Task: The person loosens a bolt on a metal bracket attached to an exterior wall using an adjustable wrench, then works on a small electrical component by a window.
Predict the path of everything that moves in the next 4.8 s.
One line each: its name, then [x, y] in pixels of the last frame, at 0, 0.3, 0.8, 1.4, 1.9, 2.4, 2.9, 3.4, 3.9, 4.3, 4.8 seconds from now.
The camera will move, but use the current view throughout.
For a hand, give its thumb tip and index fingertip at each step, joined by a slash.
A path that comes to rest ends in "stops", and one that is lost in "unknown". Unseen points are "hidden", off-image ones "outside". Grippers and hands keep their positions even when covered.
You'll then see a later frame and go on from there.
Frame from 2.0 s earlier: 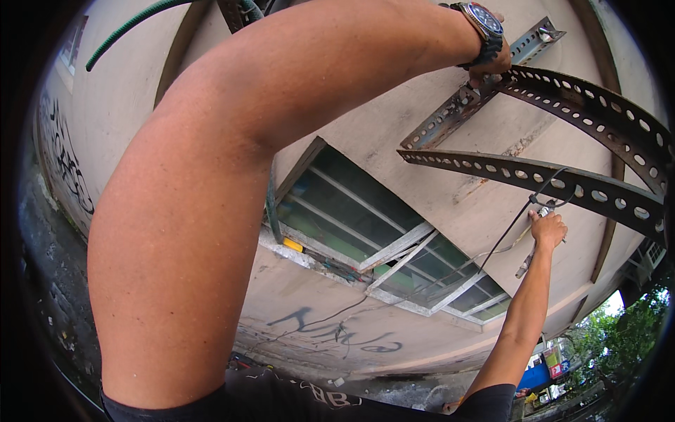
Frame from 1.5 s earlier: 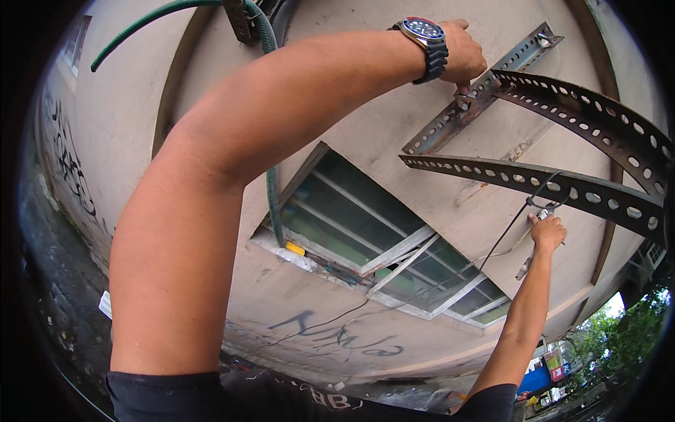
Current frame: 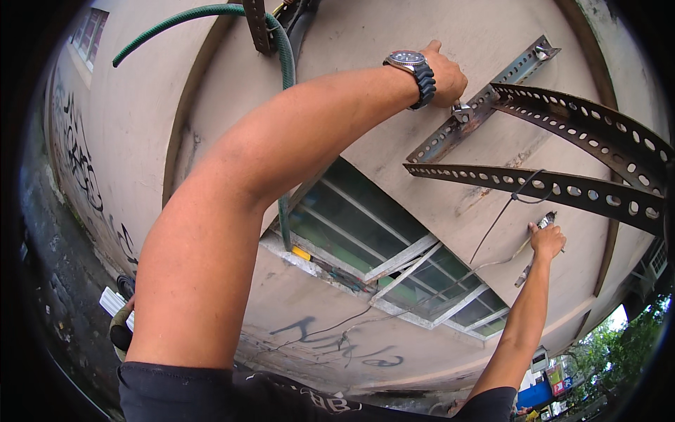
silver adjustable wrench: [459, 110] [442, 120] [454, 115] [461, 107] [458, 111] [445, 123] [436, 92] [445, 97] stops
metal bolt: [464, 117] [458, 119] [461, 118] [465, 117] [460, 114] [455, 110] [449, 107] [448, 106] hidden hidden hidden
left hand: [454, 101]/[442, 96] [438, 121]/[425, 122] [448, 116]/[439, 112] [459, 99]/[451, 91] [453, 108]/[446, 101] [443, 123]/[435, 124] [436, 96]/[422, 81] [452, 94]/[438, 80] [456, 91]/[452, 80] [457, 89]/[452, 80] [452, 84]/[447, 78]

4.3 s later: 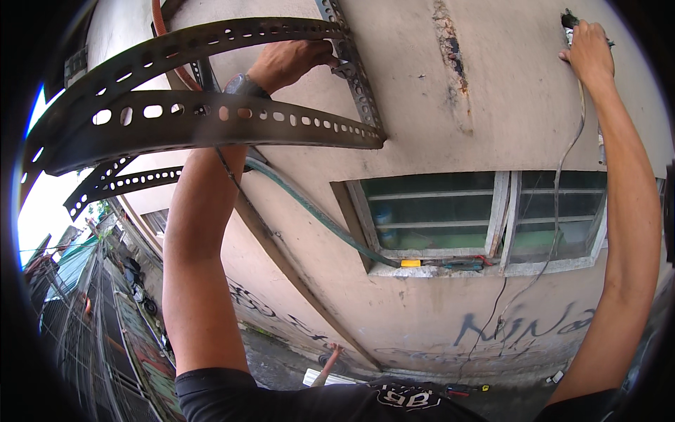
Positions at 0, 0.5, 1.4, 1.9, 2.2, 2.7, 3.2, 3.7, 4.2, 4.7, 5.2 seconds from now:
silver adjustable wrench: [341, 66] [341, 69] [344, 85] [339, 74] [342, 82] [341, 81] [337, 74] [345, 66] [345, 83] [333, 73] [336, 67]
left hand: [333, 58]/[331, 56] [330, 60]/[329, 58] [341, 90]/[344, 106] [329, 72]/[318, 75] [339, 90]/[342, 106] [333, 85]/[323, 90] [326, 70]/[318, 70] [336, 53]/[330, 48] [340, 94]/[345, 109] [323, 71]/[306, 81] [326, 64]/[311, 60]

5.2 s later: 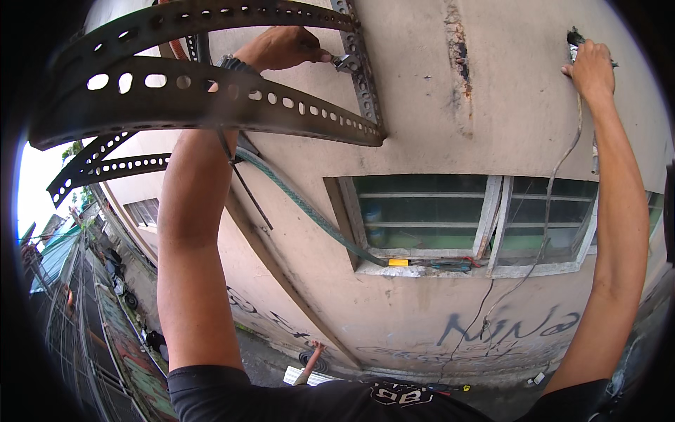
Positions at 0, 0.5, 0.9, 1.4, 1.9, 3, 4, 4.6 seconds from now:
silver adjustable wrench: [340, 61] [344, 60] [340, 70] [342, 67] [348, 81] [343, 58] [346, 63] [324, 83]
left hand: [330, 56]/[313, 52] [335, 47]/[322, 39] [330, 69]/[308, 74] [330, 64]/[312, 69] [347, 97]/[352, 118] [333, 56]/[327, 56] [342, 57]/[333, 55] [328, 93]/[323, 95]

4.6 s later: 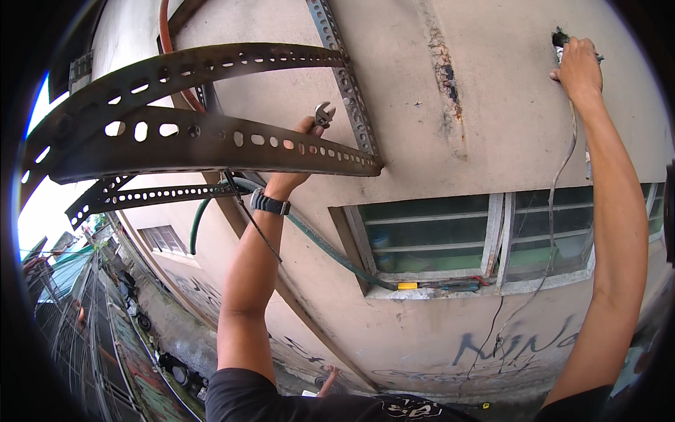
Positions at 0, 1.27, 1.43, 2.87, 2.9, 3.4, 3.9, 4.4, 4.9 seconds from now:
silver adjustable wrench: [323, 117] [360, 120] [357, 118] [382, 114] [382, 119] [378, 106] [378, 95] [377, 106] [380, 108]
left hand: [326, 127]/[323, 128] [355, 109]/[344, 99] [357, 113]/[345, 96] [368, 104]/[362, 93] stops
right hand: [560, 69]/[579, 58] [557, 75]/[579, 60] [557, 75]/[579, 59] [314, 125]/[362, 77] [316, 126]/[366, 76] [303, 128]/[357, 72] [300, 128]/[335, 85] [303, 128]/[345, 81] [295, 131]/[333, 86]

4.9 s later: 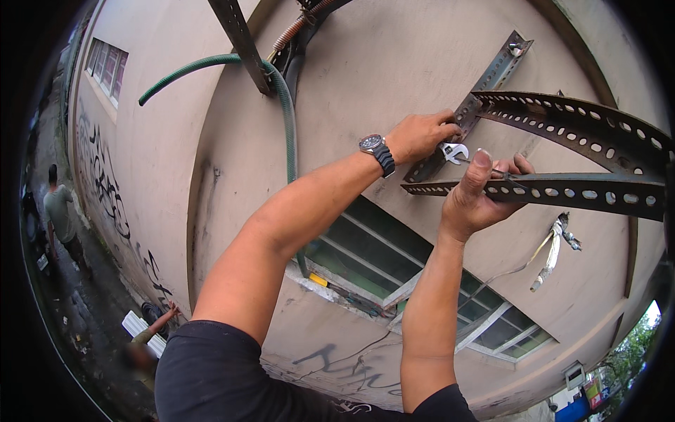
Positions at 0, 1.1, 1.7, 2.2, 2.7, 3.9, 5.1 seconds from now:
silver adjustable wrench: [452, 152] [450, 157] [455, 153] [451, 154] [449, 157] [459, 150] [465, 140]

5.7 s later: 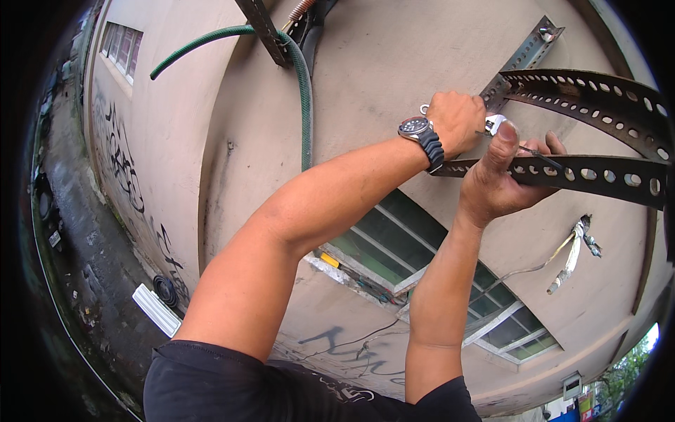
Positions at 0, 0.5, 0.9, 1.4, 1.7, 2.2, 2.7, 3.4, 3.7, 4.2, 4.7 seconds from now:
silver adjustable wrench: [491, 124] [491, 115] [432, 102] [490, 116] [428, 90] [483, 139] [488, 113] [418, 104] [489, 126] [451, 127] [450, 65]
left hand: [478, 122]/[468, 117] [479, 127]/[465, 117] [485, 127]/[479, 112] [480, 125]/[464, 116] [482, 127]/[476, 112] [484, 122]/[477, 113] [475, 118]/[466, 116] [477, 125]/[468, 112] [477, 125]/[468, 115] [468, 103]/[451, 114] [457, 76]/[437, 90]
right hand: [503, 124]/[547, 137] [499, 119]/[546, 137] [497, 117]/[547, 136] [498, 119]/[550, 139] [486, 113]/[552, 132] [496, 118]/[551, 136] [496, 116]/[550, 135] [483, 114]/[542, 134] [465, 115]/[532, 128] [426, 91]/[508, 98] [425, 90]/[518, 104]

